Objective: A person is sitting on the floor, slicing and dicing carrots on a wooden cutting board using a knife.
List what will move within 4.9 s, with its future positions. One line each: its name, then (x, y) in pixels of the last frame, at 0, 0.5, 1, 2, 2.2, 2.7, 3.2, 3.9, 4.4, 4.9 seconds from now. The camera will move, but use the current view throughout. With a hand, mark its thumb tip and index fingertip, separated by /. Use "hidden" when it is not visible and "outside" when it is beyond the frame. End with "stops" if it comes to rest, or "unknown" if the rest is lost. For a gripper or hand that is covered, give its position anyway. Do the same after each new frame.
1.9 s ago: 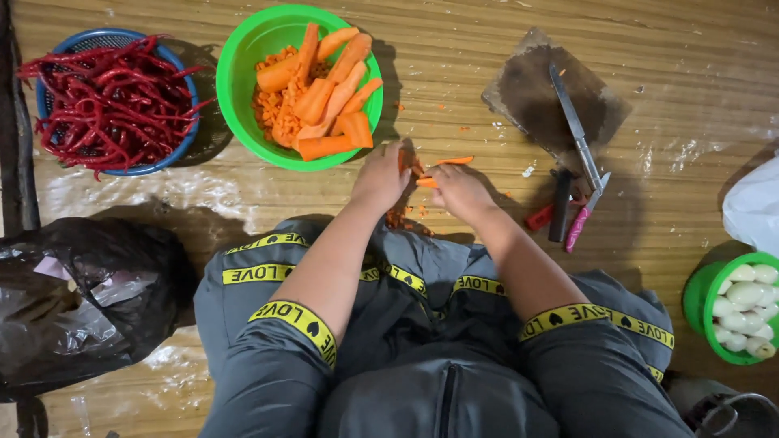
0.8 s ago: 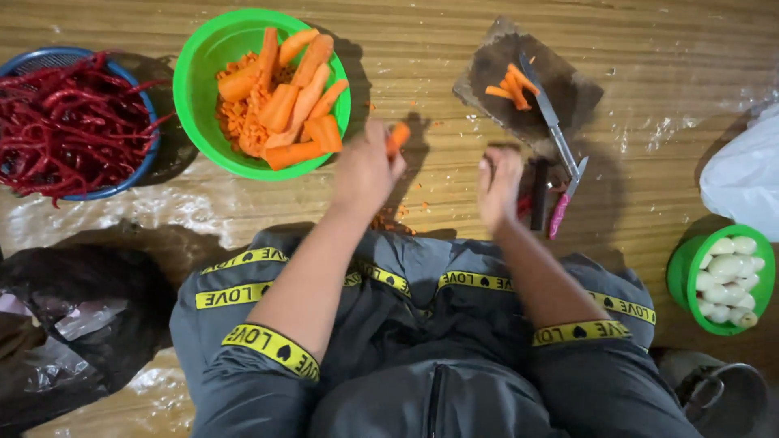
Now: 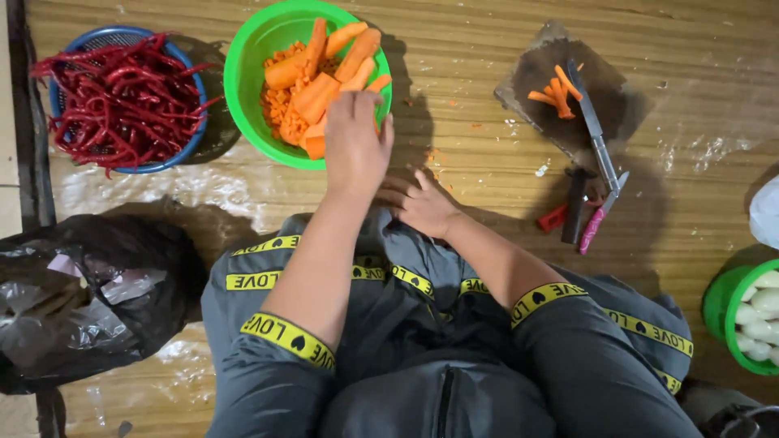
flat carrot slab: (377, 112) (340, 94) stops
handful of diced carrot bits: (419, 173) (424, 141) (374, 117) (266, 64) hidden hidden hidden hidden hidden hidden
left hand: (387, 120)/(379, 101) (365, 143)/(365, 153) (399, 151)/(394, 138) (296, 90)/(290, 74) (294, 81)/(282, 59) (315, 79)/(311, 60) (302, 80)/(302, 63) (293, 77)/(301, 71) (411, 131)/(416, 123) (443, 157)/(437, 151)
right hand: (386, 213)/(386, 207) (404, 184)/(437, 127) (413, 162)/(404, 124) (290, 75)/(298, 75) (319, 14)/(308, 23) (408, 146)/(416, 126) (436, 166)/(432, 163) (352, 55)/(342, 45) (438, 177)/(436, 171) (457, 189)/(458, 181)

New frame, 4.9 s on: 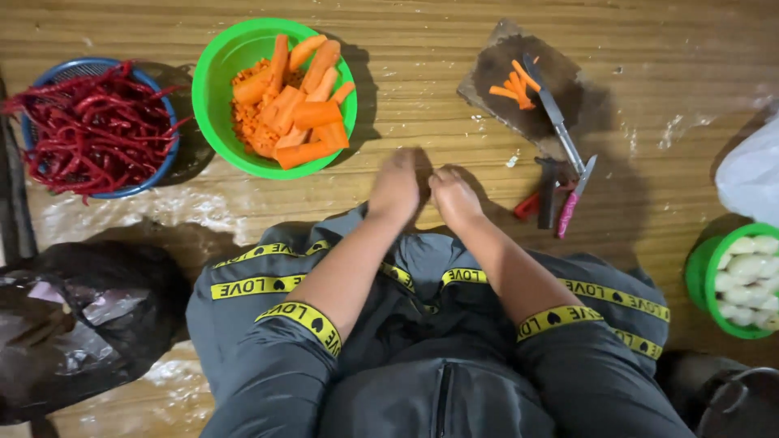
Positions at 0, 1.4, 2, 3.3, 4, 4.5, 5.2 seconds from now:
wooden cutting board: (526, 88) (526, 88) (526, 88) (526, 88) (535, 106) (474, 122) (438, 183)
steel kitchen knife: (554, 114) (554, 114) (554, 114) (554, 114) (553, 120) (501, 137) (509, 190)
bunch of thin carrot sticks: (516, 86) (516, 86) (516, 86) (516, 86) (516, 86) (462, 126) (432, 194)
flat carrot slab: (316, 114) (316, 114) (316, 114) (262, 109) (286, 120) stops
left hand: (413, 161)/(409, 156) (367, 137)/(374, 131) (232, 117)/(223, 111) (296, 145)/(302, 144) (313, 131)/(312, 129) (341, 129)/(339, 121) (434, 217)/(412, 153)
right hand: (435, 192)/(435, 185) (409, 202)/(413, 191) (359, 111)/(368, 105) (345, 95)/(350, 82) (545, 155)/(595, 139) (497, 178)/(530, 161) (506, 221)/(509, 217)

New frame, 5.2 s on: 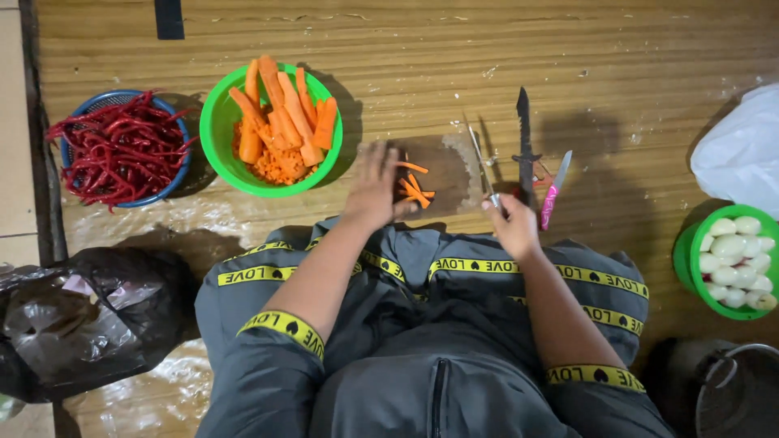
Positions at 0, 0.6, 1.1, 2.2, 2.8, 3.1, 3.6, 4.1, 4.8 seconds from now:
steel kitchen knife: (486, 178) (459, 186) (457, 188) (434, 182) (426, 173) (411, 167) (405, 171) stops
bunch of thin carrot sticks: (414, 186) (420, 173) (410, 183) (413, 180) (414, 180) (413, 170) (410, 173) (410, 175) (404, 182)
left hand: (417, 206)/(393, 150) (426, 190)/(410, 166) (396, 169)/(398, 162) (409, 196)/(397, 166) (410, 189)/(402, 180) (405, 181)/(402, 175) (397, 180)/(397, 181) (397, 184)/(396, 183) (400, 201)/(391, 189)
right hand: (486, 207)/(490, 204) (462, 211)/(469, 202) (459, 211)/(467, 203) (438, 208)/(451, 199) (432, 201)/(441, 203) (424, 195)/(430, 187) (419, 197)/(424, 191) (418, 199)/(423, 191) (414, 200)/(422, 200)

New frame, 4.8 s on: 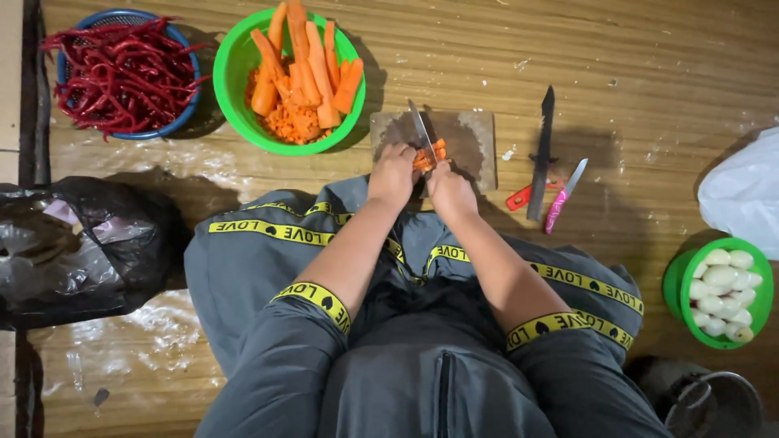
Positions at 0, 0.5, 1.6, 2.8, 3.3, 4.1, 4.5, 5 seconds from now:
steel kitchen knife: (428, 146) (430, 147) (421, 141) (427, 142) (426, 145) (418, 150) (448, 162) (502, 182)
bunch of thin carrot sticks: (430, 155) (431, 153) (428, 149) (438, 148) (435, 148) (435, 145) (450, 150) (450, 150)
left hand: (420, 174)/(414, 159) (424, 171)/(416, 157) (420, 174)/(412, 155) (418, 168)/(416, 153) (419, 175)/(411, 158) (416, 160)/(408, 164) (438, 168)/(442, 149) (395, 142)/(388, 121)
right hand: (435, 176)/(442, 178) (436, 172)/(441, 175) (431, 170)/(438, 172) (429, 176)/(435, 178) (434, 174)/(439, 177) (427, 179)/(435, 181) (453, 180)/(469, 171) (474, 183)/(469, 193)

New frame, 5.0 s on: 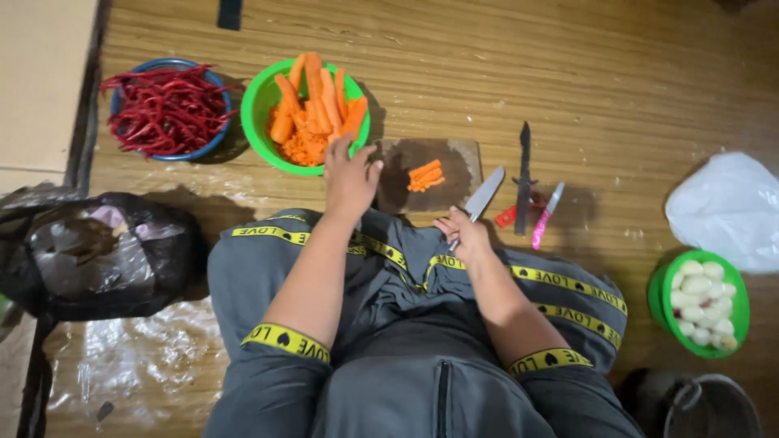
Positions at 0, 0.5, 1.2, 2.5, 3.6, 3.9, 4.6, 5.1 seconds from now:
wooden cutting board: (427, 175) (442, 164) (319, 103) (420, 101) (419, 171) (413, 168) stops
steel kitchen knife: (478, 204) (499, 156) (323, 24) (493, 42) (461, 188) (464, 187) (417, 192) (409, 189)
bunch of thin carrot sticks: (426, 176) (426, 155) (253, 95) hidden hidden hidden hidden hidden
flat carrot slab: (318, 116) (318, 116) (318, 116) (318, 116) (355, 121) (403, 189) stops
left hand: (380, 167)/(374, 151) (252, 121)/(246, 109) (308, 113)/(294, 80) (304, 125)/(299, 130) (354, 131)/(353, 118) (396, 183)/(403, 184) (395, 185)/(393, 178) (395, 191)/(390, 184)
right hand: (454, 206)/(451, 217) (470, 170)/(481, 178) (330, 77)/(348, 74) (465, 84)/(476, 91) (438, 199)/(447, 205) (466, 201)/(462, 205) (429, 216)/(431, 208) (420, 209)/(422, 208)

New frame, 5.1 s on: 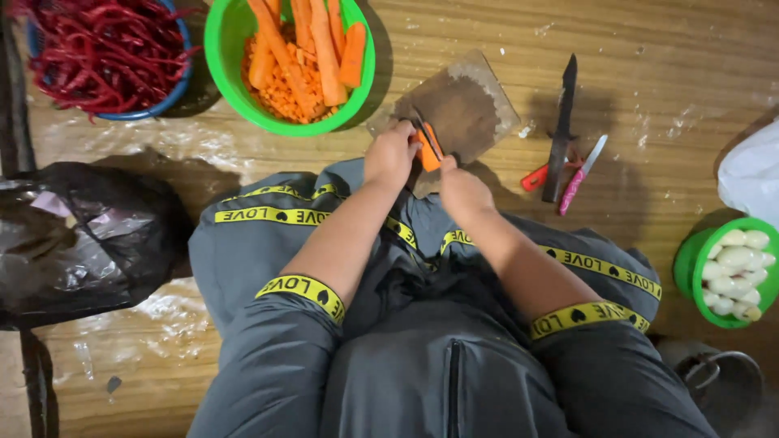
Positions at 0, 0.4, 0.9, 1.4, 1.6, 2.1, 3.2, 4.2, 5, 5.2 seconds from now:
steel kitchen knife: (436, 146) (437, 151) (433, 145) (425, 149) (430, 152) (422, 152) (410, 151) (460, 146) (443, 134) (449, 130)
flat carrot slab: (427, 148) (428, 147) (425, 146) (426, 147) (424, 152) (426, 148) (425, 139) (444, 146) stops
left hand: (419, 148)/(412, 138) (413, 144)/(414, 139) (411, 145)/(407, 141) (408, 146)/(409, 142) (406, 151)/(407, 150) (405, 147)/(407, 145) (399, 141)/(401, 141) (436, 172)/(425, 132) (428, 158)/(423, 144) (427, 162)/(422, 143)
right hand: (449, 172)/(449, 169) (449, 182)/(453, 175) (449, 172)/(454, 171) (440, 174)/(443, 173) (441, 180)/(446, 177) (442, 181)/(441, 169) (432, 177)/(431, 170) (466, 176)/(477, 168) (457, 165)/(461, 153) (457, 158)/(462, 159)

